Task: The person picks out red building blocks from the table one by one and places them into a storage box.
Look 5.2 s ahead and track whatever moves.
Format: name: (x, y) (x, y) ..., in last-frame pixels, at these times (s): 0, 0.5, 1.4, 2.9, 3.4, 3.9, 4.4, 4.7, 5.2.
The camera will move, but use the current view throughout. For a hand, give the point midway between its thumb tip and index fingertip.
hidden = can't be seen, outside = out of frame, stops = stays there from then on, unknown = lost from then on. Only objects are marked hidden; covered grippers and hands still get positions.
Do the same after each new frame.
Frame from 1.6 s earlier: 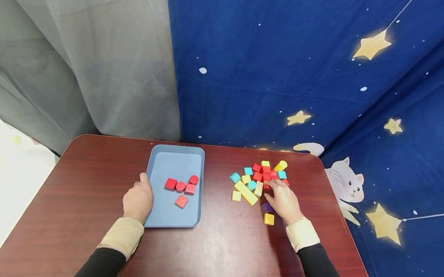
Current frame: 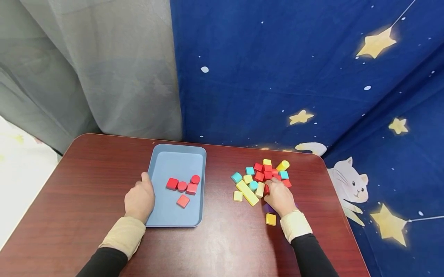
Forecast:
red cube block: (267, 189) (267, 189) (252, 185) (193, 203) (189, 204) (187, 202) (184, 199) stops
red cube block: (183, 201) (183, 201) (183, 201) (183, 201) (181, 200) (179, 199) (176, 197) stops
right hand: (262, 193) (264, 194) (247, 187) (188, 205) (186, 206) (183, 204) (179, 199) (179, 199) (183, 199)

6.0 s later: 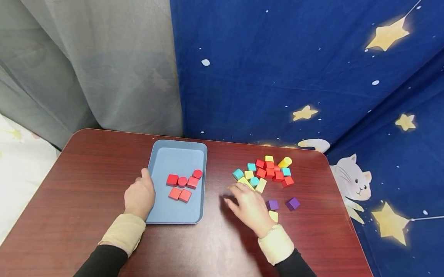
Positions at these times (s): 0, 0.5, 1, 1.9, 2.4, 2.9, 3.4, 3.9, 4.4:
red cube block: (279, 175) (279, 175) (278, 176) (277, 176) (276, 177) (274, 180) (273, 184) (273, 184) (260, 183)
right hand: (222, 196) (250, 189) (265, 179) (270, 176) (271, 176) (268, 180) (265, 185) (264, 183) (250, 181)

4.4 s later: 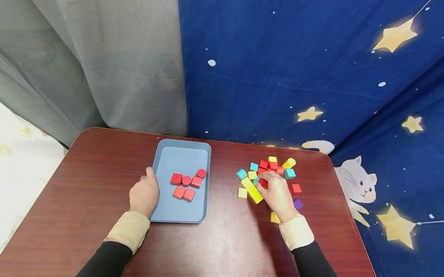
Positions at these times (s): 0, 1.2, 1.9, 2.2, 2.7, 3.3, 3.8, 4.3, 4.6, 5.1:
red cube block: (189, 195) (189, 195) (189, 195) (189, 195) (186, 192) (182, 189) stops
red cube block: (264, 183) (213, 198) (195, 201) (192, 200) (190, 198) hidden hidden (189, 195) stops
red cube block: (179, 192) (179, 192) (179, 192) (179, 192) (177, 191) (172, 190) stops
right hand: (254, 181) (205, 197) (189, 202) (189, 202) (189, 200) (186, 196) (184, 195) (184, 194) (190, 193) (206, 194)

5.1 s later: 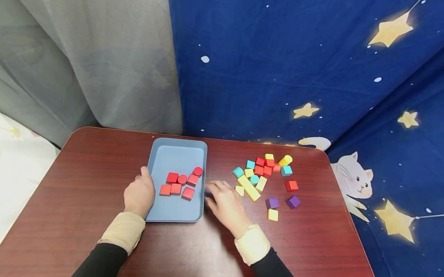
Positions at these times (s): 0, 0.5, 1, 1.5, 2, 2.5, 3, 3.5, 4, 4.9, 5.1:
red cube block: (291, 185) (291, 185) (291, 185) (290, 185) (290, 185) (289, 185) (289, 185) (290, 186) (287, 182) (261, 181) (256, 182)
right hand: (202, 193) (225, 195) (246, 191) (271, 186) (284, 184) (286, 185) (285, 185) (285, 185) (281, 180) (254, 182) (249, 184)

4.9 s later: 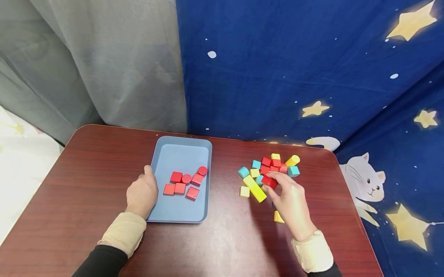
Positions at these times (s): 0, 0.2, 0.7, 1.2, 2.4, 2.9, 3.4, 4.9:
red cube block: (193, 193) (193, 193) (193, 193) (193, 193) (193, 193) (194, 190) (195, 186) (197, 184)
red cube block: (269, 182) (264, 183) (246, 186) (225, 190) (189, 207) (188, 207) (187, 203) (192, 198)
right hand: (261, 183) (256, 184) (238, 187) (217, 190) (182, 206) (182, 206) (181, 200) (193, 199)

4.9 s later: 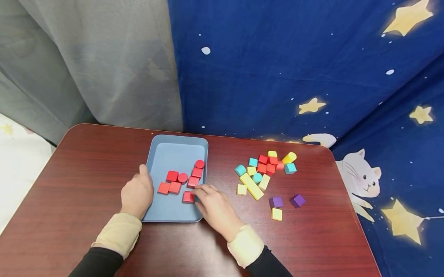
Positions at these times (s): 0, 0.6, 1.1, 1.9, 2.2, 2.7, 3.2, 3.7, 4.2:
red cube block: (271, 169) (271, 169) (271, 169) (271, 169) (271, 169) (269, 170) (270, 170) (272, 169) (258, 170)
right hand: (190, 198) (220, 193) (242, 184) (264, 172) (265, 170) (265, 170) (265, 171) (266, 169) (252, 171)

